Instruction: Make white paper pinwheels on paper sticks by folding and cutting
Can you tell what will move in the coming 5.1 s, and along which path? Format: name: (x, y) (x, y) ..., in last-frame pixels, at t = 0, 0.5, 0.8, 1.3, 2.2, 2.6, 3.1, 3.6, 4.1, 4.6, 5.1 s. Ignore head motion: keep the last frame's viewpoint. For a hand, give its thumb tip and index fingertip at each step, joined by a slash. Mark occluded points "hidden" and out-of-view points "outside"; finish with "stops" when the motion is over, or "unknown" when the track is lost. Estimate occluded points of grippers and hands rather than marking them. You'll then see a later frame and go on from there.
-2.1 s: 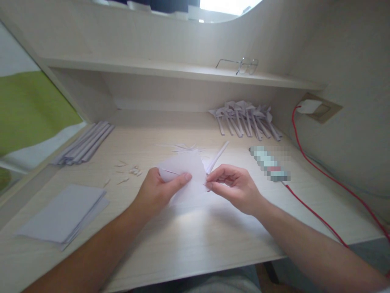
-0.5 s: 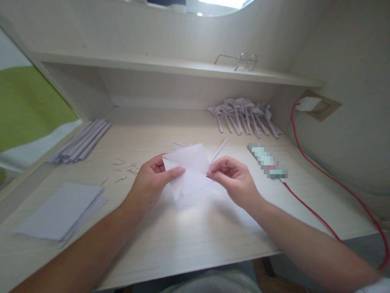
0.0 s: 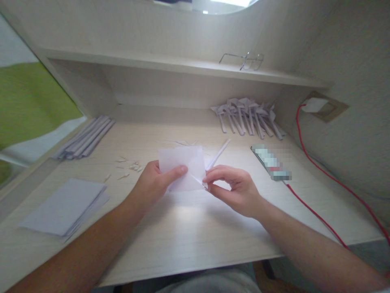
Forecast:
white paper square with diagonal cuts: (183, 168) (185, 170) (185, 169) (186, 168) (187, 169) (193, 176) (192, 169) (186, 168) (187, 169) (188, 168) (194, 185)
left hand: (189, 168)/(187, 167) (192, 171)/(190, 170) (193, 171)/(190, 170) (193, 170)/(190, 171) (194, 170)/(192, 169) (198, 179)/(193, 179) (190, 167)/(189, 166) (191, 169)/(190, 168) (195, 172)/(192, 172) (194, 169)/(191, 172) (199, 184)/(196, 185)
right hand: (209, 186)/(203, 184) (206, 187)/(203, 188) (206, 186)/(205, 185) (205, 186)/(204, 186) (207, 183)/(210, 176) (211, 177)/(218, 162) (211, 171)/(212, 169) (211, 184)/(204, 179) (207, 182)/(207, 180) (207, 181)/(212, 176) (211, 174)/(219, 170)

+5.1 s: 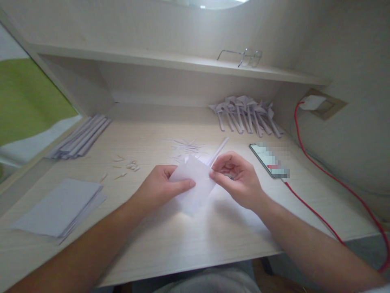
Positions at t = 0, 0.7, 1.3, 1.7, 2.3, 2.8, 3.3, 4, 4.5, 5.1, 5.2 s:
white paper square with diagonal cuts: (192, 184) (186, 167) (185, 169) (186, 169) (186, 171) (186, 171) (186, 170) (186, 168) (180, 161) stops
left hand: (197, 183)/(194, 183) (190, 169)/(188, 167) (190, 172)/(187, 171) (192, 172)/(187, 173) (193, 172)/(187, 175) (193, 172)/(187, 174) (193, 171)/(188, 173) (192, 170)/(188, 172) (186, 163)/(181, 166) stops
right hand: (209, 173)/(217, 168) (209, 178)/(207, 174) (207, 184)/(202, 183) (206, 182)/(201, 182) (206, 184)/(201, 182) (207, 183)/(202, 182) (205, 181)/(206, 171) (204, 178)/(209, 174) (234, 170)/(233, 167) (244, 182)/(239, 181) (245, 183)/(241, 182)

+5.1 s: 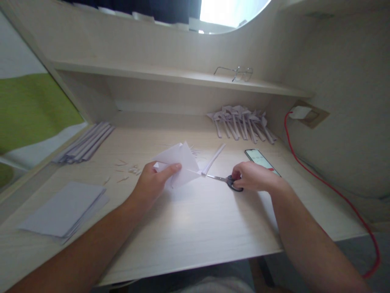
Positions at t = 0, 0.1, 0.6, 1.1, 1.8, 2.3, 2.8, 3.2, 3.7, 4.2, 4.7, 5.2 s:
white paper square with diagonal cuts: (179, 164) (179, 163) (173, 159) (168, 156) (170, 157) (170, 157) (170, 156) (171, 157) (195, 195) (186, 167) (183, 168) (162, 154)
black-handled scissors: (225, 180) (226, 181) (219, 183) (214, 176) (214, 175) (213, 175) (214, 175) (218, 173) (216, 168) (215, 164) (209, 171) (209, 179)
left hand: (183, 165)/(180, 167) (183, 165)/(179, 167) (177, 160)/(174, 157) (173, 157)/(168, 153) (174, 158)/(171, 154) (174, 158)/(171, 154) (174, 158)/(171, 155) (175, 157)/(171, 156) (195, 194)/(196, 197) (185, 167)/(181, 157) (188, 168)/(185, 171) (168, 151)/(165, 148)
right hand: (240, 185)/(235, 184) (240, 186)/(236, 185) (226, 191)/(224, 188) (213, 191)/(220, 185) (212, 189)/(221, 185) (212, 189)/(220, 185) (212, 188)/(220, 185) (214, 186)/(223, 179) (205, 183)/(213, 176) (201, 178)/(211, 172) (196, 186)/(207, 179) (205, 196)/(215, 190)

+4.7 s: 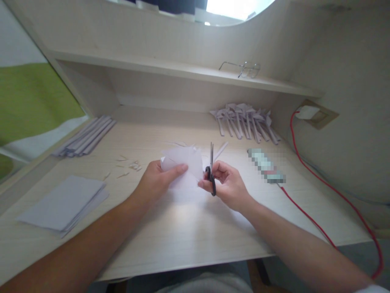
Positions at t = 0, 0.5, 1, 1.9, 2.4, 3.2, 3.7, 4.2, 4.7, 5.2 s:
white paper square with diagonal cuts: (184, 166) (163, 151) (165, 151) (165, 151) (165, 151) (165, 150) (193, 193) (191, 195) (192, 162) (172, 156)
black-handled scissors: (211, 170) (211, 178) (210, 181) (210, 180) (210, 180) (210, 180) (221, 162) (216, 168) (227, 157) (212, 165)
left hand: (189, 167)/(187, 169) (170, 149)/(167, 145) (171, 150)/(167, 147) (171, 150)/(168, 148) (172, 150)/(167, 147) (170, 150)/(167, 148) (196, 192)/(194, 193) (194, 197)/(191, 197) (193, 170)/(192, 169) (178, 155)/(176, 153)
right hand: (197, 185)/(209, 178) (206, 196)/(216, 189) (206, 195)/(217, 191) (206, 195)/(218, 191) (206, 196)/(218, 191) (206, 196)/(219, 191) (209, 181)/(215, 173) (205, 186)/(213, 180) (210, 167)/(218, 165) (202, 179)/(209, 176)

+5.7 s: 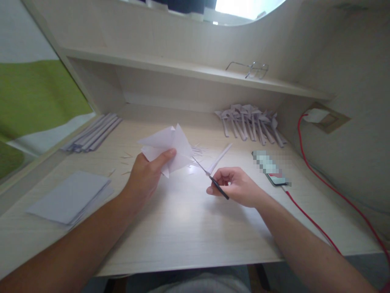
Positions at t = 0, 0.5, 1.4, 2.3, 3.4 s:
white paper square with diagonal cuts: (171, 150) (172, 150) hidden (194, 170) (172, 151)
black-handled scissors: (211, 178) (211, 178) (237, 154) (232, 163) (212, 178)
right hand: (205, 192)/(214, 192) (205, 191)/(217, 191) (220, 169)/(225, 164) (212, 173)/(221, 170) (206, 194)/(216, 192)

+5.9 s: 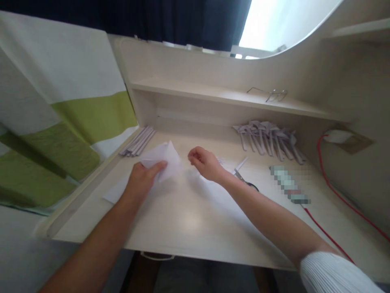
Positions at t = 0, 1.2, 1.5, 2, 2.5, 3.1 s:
white paper square with diagonal cuts: (162, 161) (224, 196) (226, 197) (225, 201) stops
left hand: (167, 160)/(165, 159) (225, 183)/(225, 184) (225, 185)/(227, 184) (225, 189)/(227, 191) stops
right hand: (191, 159)/(187, 158) (237, 185)/(232, 184) (240, 190)/(236, 181) (233, 192)/(229, 190) (234, 191)/(231, 191) (236, 191)/(233, 191)

